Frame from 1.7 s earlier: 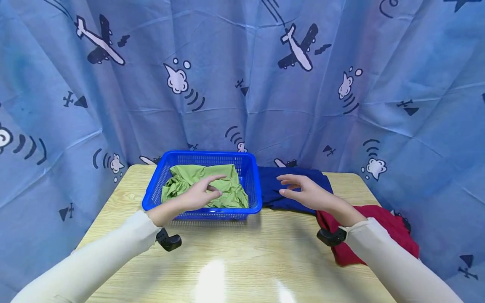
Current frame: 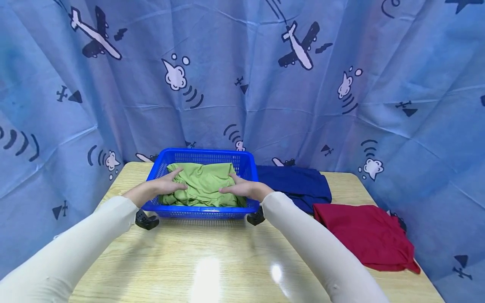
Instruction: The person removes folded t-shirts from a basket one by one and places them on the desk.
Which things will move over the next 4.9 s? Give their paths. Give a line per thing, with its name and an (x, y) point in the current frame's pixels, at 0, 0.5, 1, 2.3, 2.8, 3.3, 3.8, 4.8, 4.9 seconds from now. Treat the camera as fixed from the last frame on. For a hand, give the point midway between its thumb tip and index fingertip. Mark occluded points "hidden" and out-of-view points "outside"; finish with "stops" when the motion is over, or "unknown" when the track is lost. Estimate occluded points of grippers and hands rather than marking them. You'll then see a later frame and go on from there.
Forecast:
light green folded t-shirt: (203, 184) (204, 185) (204, 186) (205, 190) (206, 191) (207, 190) (206, 187) (209, 176) (210, 176)
left hand: (194, 175) (192, 177) (199, 185) (202, 195) (205, 198) (202, 192) (194, 180) unknown
right hand: (232, 179) (235, 179) (232, 181) (230, 194) (231, 194) (231, 191) (233, 181) (244, 166) (246, 166)

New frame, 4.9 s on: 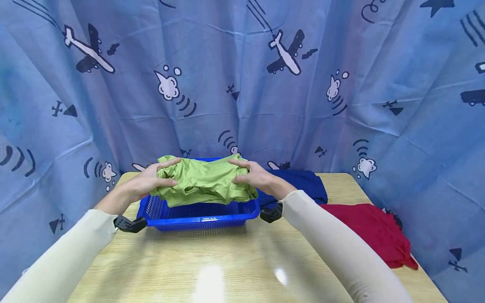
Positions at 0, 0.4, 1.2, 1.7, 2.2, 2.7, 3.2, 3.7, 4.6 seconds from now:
light green folded t-shirt: (205, 181) (211, 179) (223, 178) (235, 181) (245, 181) (260, 185) (278, 193) (293, 200) (310, 221)
left hand: (188, 170) (193, 167) (205, 165) (218, 169) (228, 169) (243, 173) (259, 181) (275, 190) (291, 215)
right hand: (239, 170) (245, 168) (258, 165) (271, 168) (279, 168) (292, 172) (308, 180) (323, 188) (340, 208)

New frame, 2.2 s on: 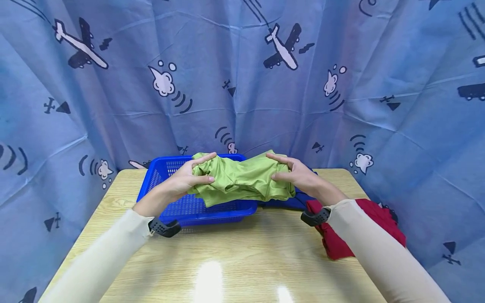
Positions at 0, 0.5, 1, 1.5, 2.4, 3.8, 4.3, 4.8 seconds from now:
light green folded t-shirt: (242, 178) (257, 182) (275, 189) (290, 197) (306, 218) (291, 238) stops
left hand: (224, 166) (239, 170) (256, 178) (272, 187) (288, 211) (266, 233) (268, 237) (269, 238)
right hand: (276, 165) (289, 168) (305, 176) (320, 185) (336, 204) (320, 235) stops

